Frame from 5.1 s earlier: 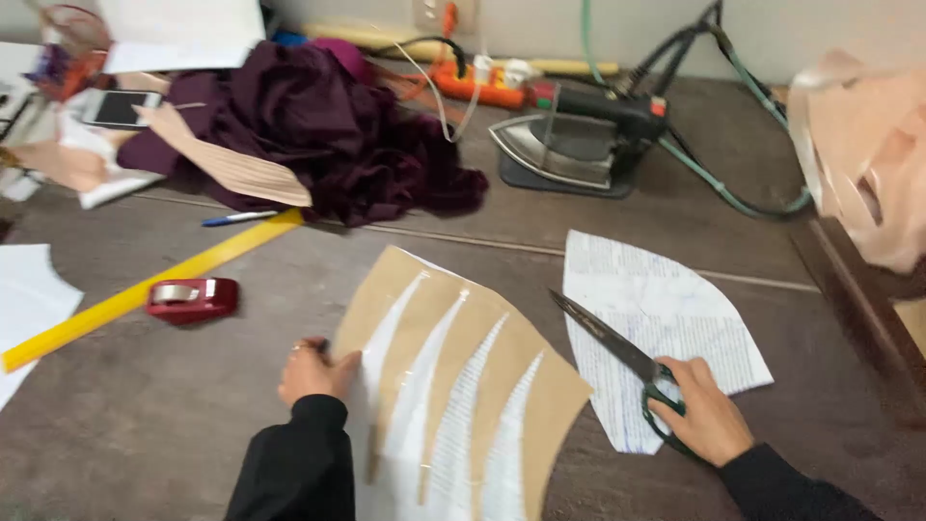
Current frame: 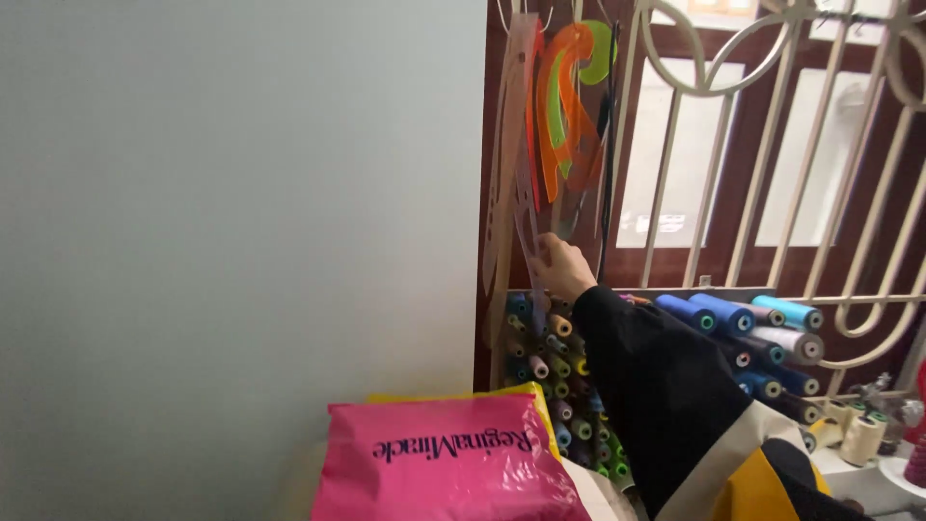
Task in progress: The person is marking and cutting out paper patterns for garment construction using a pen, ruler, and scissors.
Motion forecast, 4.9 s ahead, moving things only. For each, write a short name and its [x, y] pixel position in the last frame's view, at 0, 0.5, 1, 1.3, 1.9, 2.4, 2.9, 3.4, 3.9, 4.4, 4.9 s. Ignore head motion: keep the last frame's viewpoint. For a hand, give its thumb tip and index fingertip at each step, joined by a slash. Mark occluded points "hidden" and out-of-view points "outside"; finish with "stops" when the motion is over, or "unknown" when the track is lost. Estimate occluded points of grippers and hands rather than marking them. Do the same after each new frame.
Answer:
clear French curve ruler with pink markings: [528, 203] [557, 197] [601, 188] [621, 178] [664, 169] [614, 159] [682, 138] [692, 87] [672, 144] [626, 118] [719, 69]
translucent tan slotted curve ruler: [502, 166] [502, 166] [502, 166] [523, 154] [527, 137] [494, 94] [449, 66] [491, 18] [477, 35] [440, 22] [526, 59]
right hand: [529, 262]/[538, 245] [572, 243]/[566, 239] [628, 199]/[616, 207] [652, 184]/[639, 193] [694, 176]/[681, 184] [614, 116]/[603, 140] [711, 129]/[694, 141] [718, 87]/[703, 96] [686, 144]/[679, 158] [637, 95]/[621, 104] [736, 81]/[718, 84]

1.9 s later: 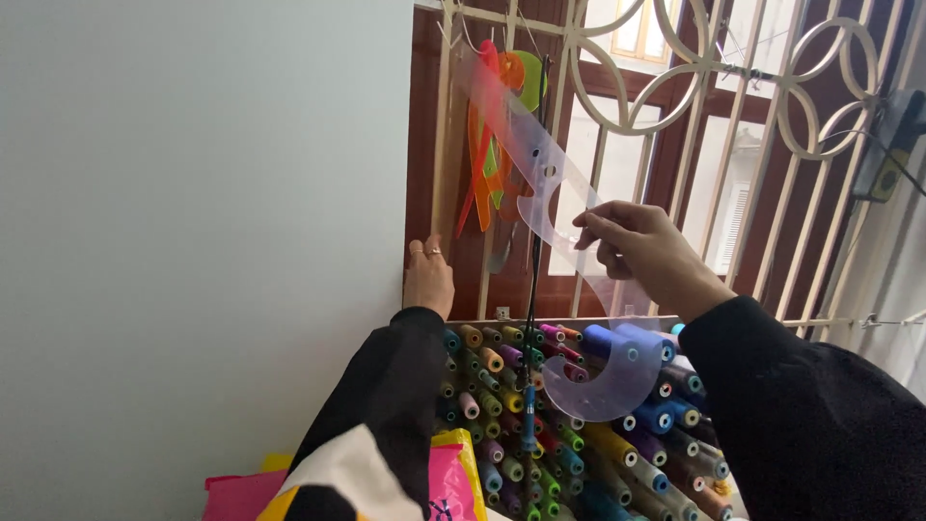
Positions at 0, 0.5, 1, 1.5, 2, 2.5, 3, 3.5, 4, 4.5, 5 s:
clear French curve ruler with pink markings: [561, 210] [508, 200] [574, 181] [582, 132] [568, 187] [523, 158] [604, 117] [659, 182] [681, 203] [714, 258] outside
translucent tan slotted curve ruler: [441, 166] [402, 122] [343, 90] [388, 45] [374, 61] [325, 44] [426, 90] [439, 113] [435, 102] [437, 147] hidden
left hand: [440, 266]/[433, 239] [387, 209]/[385, 186] [385, 122]/[392, 53] [364, 89]/[370, 59] [413, 93]/[433, 49] [345, 65]/[304, 2] [430, 197]/[416, 145] [470, 187]/[437, 151] [460, 183]/[436, 145] [450, 262]/[440, 210] [776, 459]/[791, 393]
right hand: [589, 219]/[578, 226] [506, 157]/[498, 180] [600, 175]/[586, 185] [606, 135]/[592, 142] [580, 187]/[575, 201] [533, 136]/[518, 144] [620, 131]/[605, 131] [687, 211]/[666, 215] [708, 224]/[686, 228] [746, 283]/[725, 294] outside

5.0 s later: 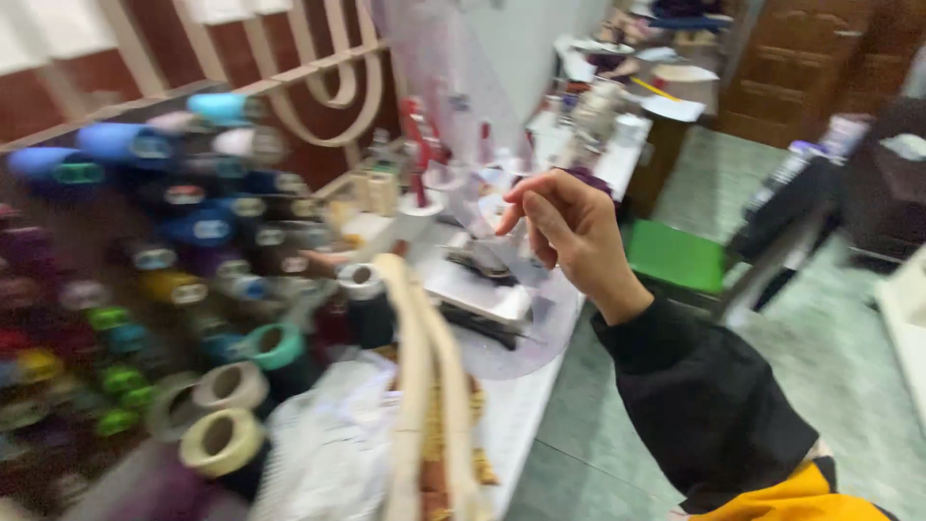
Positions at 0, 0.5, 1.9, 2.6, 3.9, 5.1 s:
clear French curve ruler with pink markings: [477, 166] [848, 201] outside [867, 56] [683, 61] [677, 66]
left hand: [148, 268]/[113, 162] [770, 317]/[776, 262] [899, 120]/[900, 116] [827, 67]/[828, 72] [699, 81]/[691, 78] [626, 98]/[624, 101]
right hand: [525, 198]/[508, 201] [851, 235]/[840, 237] outside [883, 53]/[880, 59] [695, 50]/[694, 53] [685, 57]/[684, 60]

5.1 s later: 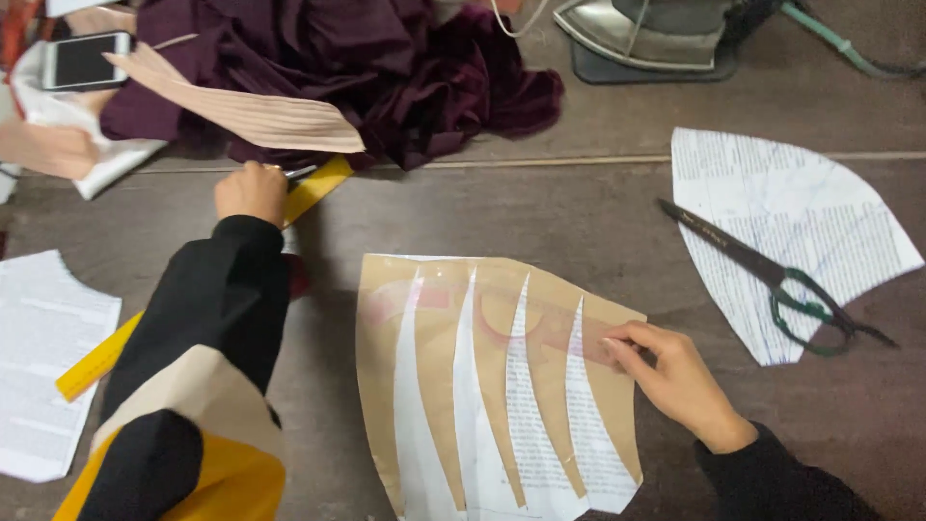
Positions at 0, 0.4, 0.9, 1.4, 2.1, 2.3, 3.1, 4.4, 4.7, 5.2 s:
clear French curve ruler with pink markings: [514, 318] [507, 312] [507, 311] [517, 301] [508, 293] [508, 292] [509, 292] [382, 300] [496, 217] [499, 343]
brown paper pattern with white inserts: [496, 384] [496, 384] [496, 384] [496, 384] [496, 384] [496, 384] [496, 384] [496, 384] [491, 386] [540, 391]
blue and white pen: [287, 177] [300, 178] [598, 342] [666, 329] [652, 315] [669, 316] [713, 309] [592, 359] [689, 311] [634, 286]
left hand: [269, 185]/[264, 183] [268, 189]/[268, 188] [461, 345]/[479, 312] [441, 328]/[434, 295] [439, 312]/[420, 273] [435, 309]/[405, 269] [473, 325]/[486, 277] [431, 292]/[485, 325] [451, 330]/[437, 304] [483, 415]/[456, 378]
right hand: [611, 343]/[596, 343] [559, 347]/[547, 341] [587, 360]/[563, 345] [620, 359]/[632, 328] [614, 345]/[617, 320] [622, 349]/[630, 317] [662, 338]/[671, 310] [535, 423]/[534, 341] [630, 357]/[636, 298] [625, 334]/[594, 300]

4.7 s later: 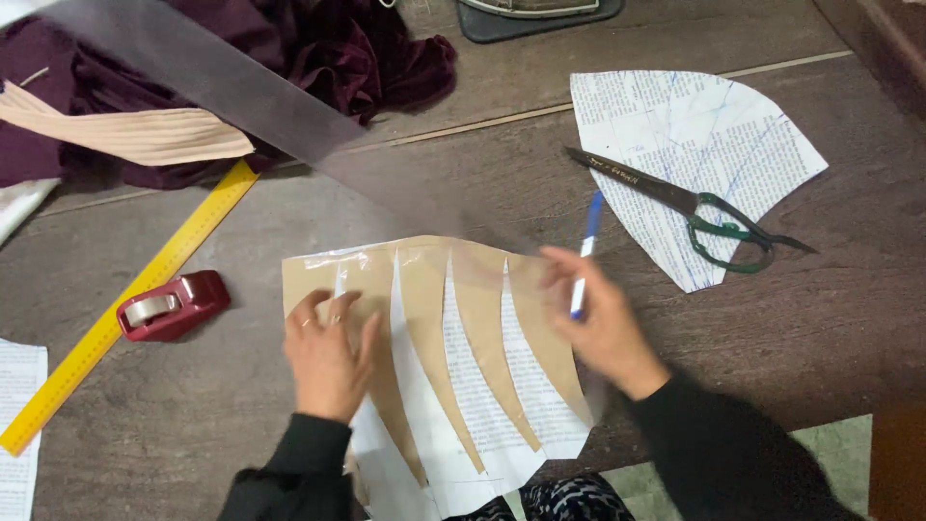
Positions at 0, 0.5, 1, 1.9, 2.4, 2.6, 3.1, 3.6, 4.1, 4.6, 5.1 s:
clear French curve ruler with pink markings: [391, 195] [430, 320] [404, 307] [406, 298] [403, 299] [404, 299] [402, 302] [410, 301] [410, 301] [411, 291] [410, 289]
brown paper pattern with white inserts: [434, 365] [485, 362] [459, 352] stops
blue and white pen: [586, 255] [545, 238] [534, 226] [570, 209] [586, 211] [587, 211] [610, 214] [624, 214] [625, 213] [563, 208] [561, 209]
left hand: [374, 317]/[357, 293] [428, 394]/[395, 363] [352, 377]/[310, 338] [327, 367]/[307, 350] [333, 370]/[308, 352] [330, 370]/[307, 352] [327, 372]/[314, 351] [327, 397]/[288, 358] [328, 388]/[314, 343] [333, 374]/[321, 329] [333, 370]/[323, 326]
right hand: [549, 311]/[544, 252] [551, 289]/[511, 261] [518, 283]/[507, 247] [514, 258]/[531, 229] [526, 253]/[543, 230] [532, 251]/[545, 231] [552, 255]/[572, 236] [567, 260]/[589, 238] [568, 262]/[587, 235] [524, 253]/[531, 226] [524, 250]/[529, 227]

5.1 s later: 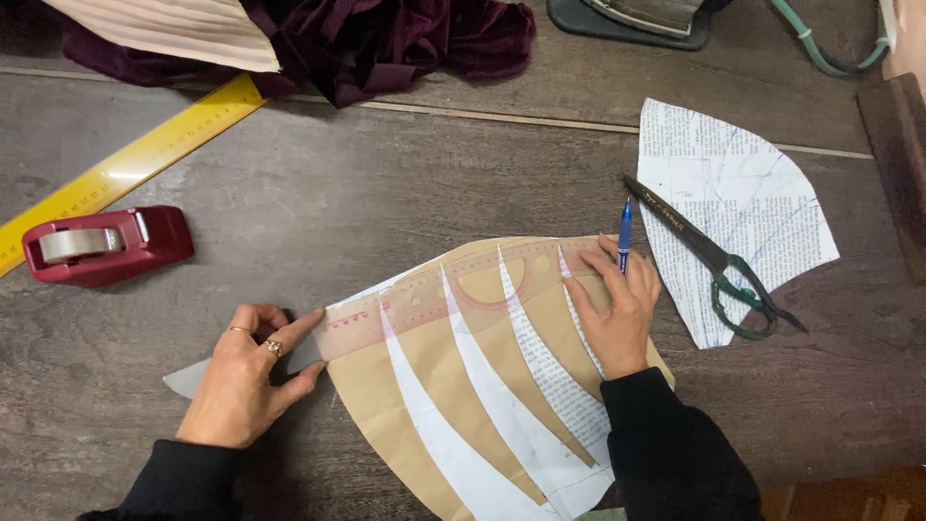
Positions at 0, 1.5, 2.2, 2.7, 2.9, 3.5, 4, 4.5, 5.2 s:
left hand: [317, 367]/[317, 313] [322, 367]/[328, 333] [319, 358]/[329, 331] [317, 359]/[329, 332] [326, 362]/[333, 326] [381, 361]/[388, 309] [380, 363]/[387, 310] [384, 360]/[390, 308] [397, 349]/[392, 306]

